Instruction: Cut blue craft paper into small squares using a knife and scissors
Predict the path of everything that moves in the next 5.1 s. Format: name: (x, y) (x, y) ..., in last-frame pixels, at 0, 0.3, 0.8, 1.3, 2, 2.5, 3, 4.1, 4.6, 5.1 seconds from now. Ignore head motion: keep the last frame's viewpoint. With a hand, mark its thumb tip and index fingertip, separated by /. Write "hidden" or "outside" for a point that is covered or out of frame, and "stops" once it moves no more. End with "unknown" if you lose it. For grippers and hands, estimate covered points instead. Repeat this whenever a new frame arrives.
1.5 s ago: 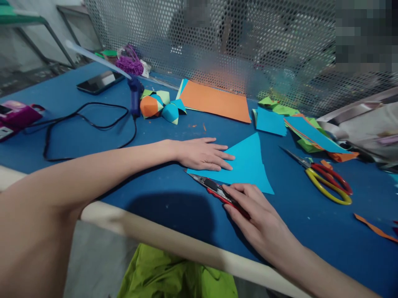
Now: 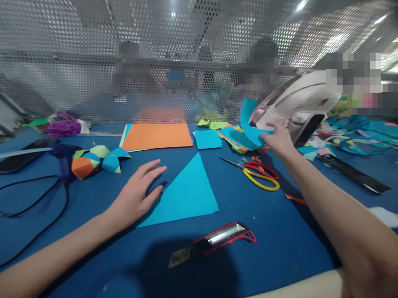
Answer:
large blue paper sheet: (185, 196) (185, 196) (190, 191) (189, 191) (189, 185) (173, 173) (170, 176) (175, 175) (191, 170) (188, 178)
blue paper offcut strip: (251, 126) (241, 140) stops
left hand: (160, 185)/(167, 169) (169, 199)/(172, 181) (173, 215)/(176, 194) (170, 208)/(170, 200) (164, 195)/(164, 199) (143, 174)/(141, 182) (152, 174)/(156, 171) (141, 168)/(136, 164) (148, 171)/(147, 175) (156, 182)/(151, 176)
right hand: (256, 128)/(256, 123) (253, 135)/(255, 133) (213, 156)/(209, 151) (209, 170)/(206, 170) (209, 162)/(206, 159) (204, 189)/(192, 188) (210, 187)/(193, 191) (210, 172)/(206, 165) (220, 156)/(221, 150) (217, 155)/(215, 149)

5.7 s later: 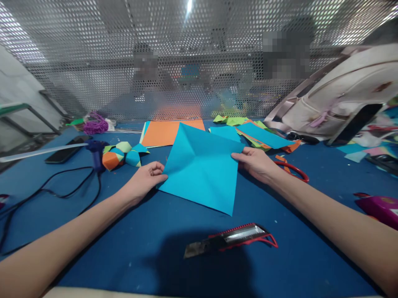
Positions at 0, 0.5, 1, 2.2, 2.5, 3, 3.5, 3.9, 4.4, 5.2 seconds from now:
large blue paper sheet: (202, 167) (204, 168) (200, 178) (196, 192) (196, 189) (194, 188) (192, 185) stops
left hand: (171, 177)/(164, 173) (174, 177)/(169, 169) (172, 176)/(168, 164) (167, 175)/(164, 176) (165, 178)/(168, 180) (163, 177)/(172, 175) (158, 178)/(171, 170) (155, 189)/(168, 187) (149, 192)/(163, 191) (154, 192)/(163, 190)
right hand: (229, 155)/(232, 155) (223, 156)/(222, 153) (220, 168)/(217, 161) (218, 178)/(218, 177) (221, 176)/(217, 178) (221, 189)/(209, 181) (221, 180)/(207, 181) (221, 185)/(204, 184) (222, 198)/(205, 196) (222, 198)/(208, 198)

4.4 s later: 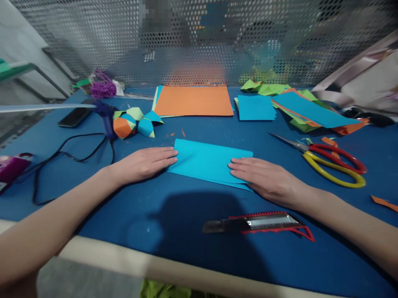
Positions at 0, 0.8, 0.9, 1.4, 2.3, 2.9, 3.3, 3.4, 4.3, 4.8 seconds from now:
left hand: (163, 165)/(178, 165) (170, 166)/(178, 164) (177, 172)/(182, 170) (180, 173)/(186, 173) (178, 173)/(186, 173) (179, 172)/(187, 173) (178, 172)/(187, 173) (178, 172)/(187, 173) (169, 156)/(163, 167) (172, 162)/(163, 170)
right hand: (246, 179)/(227, 175) (247, 180)/(230, 178) (247, 180)/(229, 178) (249, 179)/(239, 179) (257, 185)/(251, 191) (262, 186)/(251, 192) (259, 187)/(251, 192) (258, 188)/(250, 192) (255, 193)/(244, 194) (256, 192)/(245, 194)

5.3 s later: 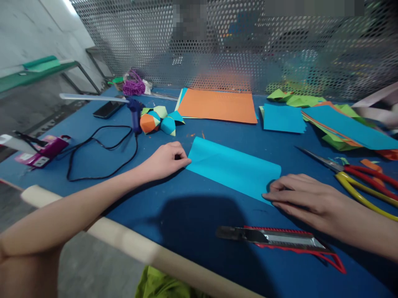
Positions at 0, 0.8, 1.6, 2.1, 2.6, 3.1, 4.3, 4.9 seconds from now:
left hand: (191, 160)/(182, 166) (189, 162)/(182, 165) (197, 168)/(203, 172) (212, 174)/(206, 171) (211, 174)/(206, 171) (211, 174)/(206, 169) (235, 213)/(231, 185) (234, 222)/(226, 189)
right hand: (278, 202)/(264, 203) (277, 202)/(262, 202) (274, 200)/(262, 195) (262, 197)/(262, 191) (265, 196)/(262, 192) (276, 194)/(263, 194) (272, 196)/(259, 196) (234, 205)/(214, 171)

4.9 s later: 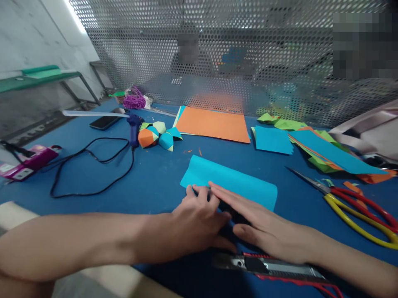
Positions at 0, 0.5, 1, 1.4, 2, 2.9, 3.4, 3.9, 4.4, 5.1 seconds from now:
left hand: (232, 248)/(223, 209) (236, 253)/(230, 208) (238, 251)/(224, 215) (239, 250)/(231, 206) (235, 252)/(230, 204) (227, 239)/(231, 205) (244, 258)/(245, 213) (247, 255)/(244, 215) (247, 257)/(240, 213) (243, 255)/(243, 212)
right hand: (233, 231)/(212, 190) (243, 212)/(228, 175) (201, 201)/(183, 180) (201, 189)/(185, 169) (199, 189)/(190, 164) (274, 225)/(258, 217) (281, 224)/(262, 226) (280, 227)/(256, 226) (214, 206)/(190, 185) (203, 179)/(185, 164)

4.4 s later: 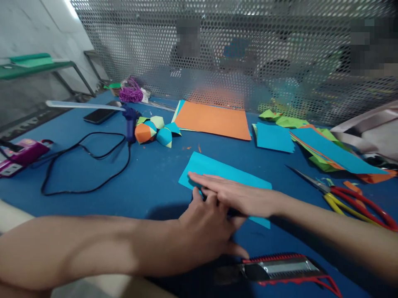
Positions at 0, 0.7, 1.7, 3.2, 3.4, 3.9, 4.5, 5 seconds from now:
left hand: (245, 256)/(239, 212) (241, 254)/(242, 211) (237, 251)/(239, 209) (237, 202)/(241, 179) (229, 197)/(229, 168) (208, 167)/(210, 146) (220, 182)/(215, 158) (225, 179)/(221, 162)
right hand: (215, 207)/(188, 183) (202, 178)/(184, 161) (272, 209)/(249, 190) (268, 211)/(247, 214) (269, 213)/(247, 213) (267, 211)/(246, 204) (221, 193)/(228, 166) (290, 244)/(265, 215)

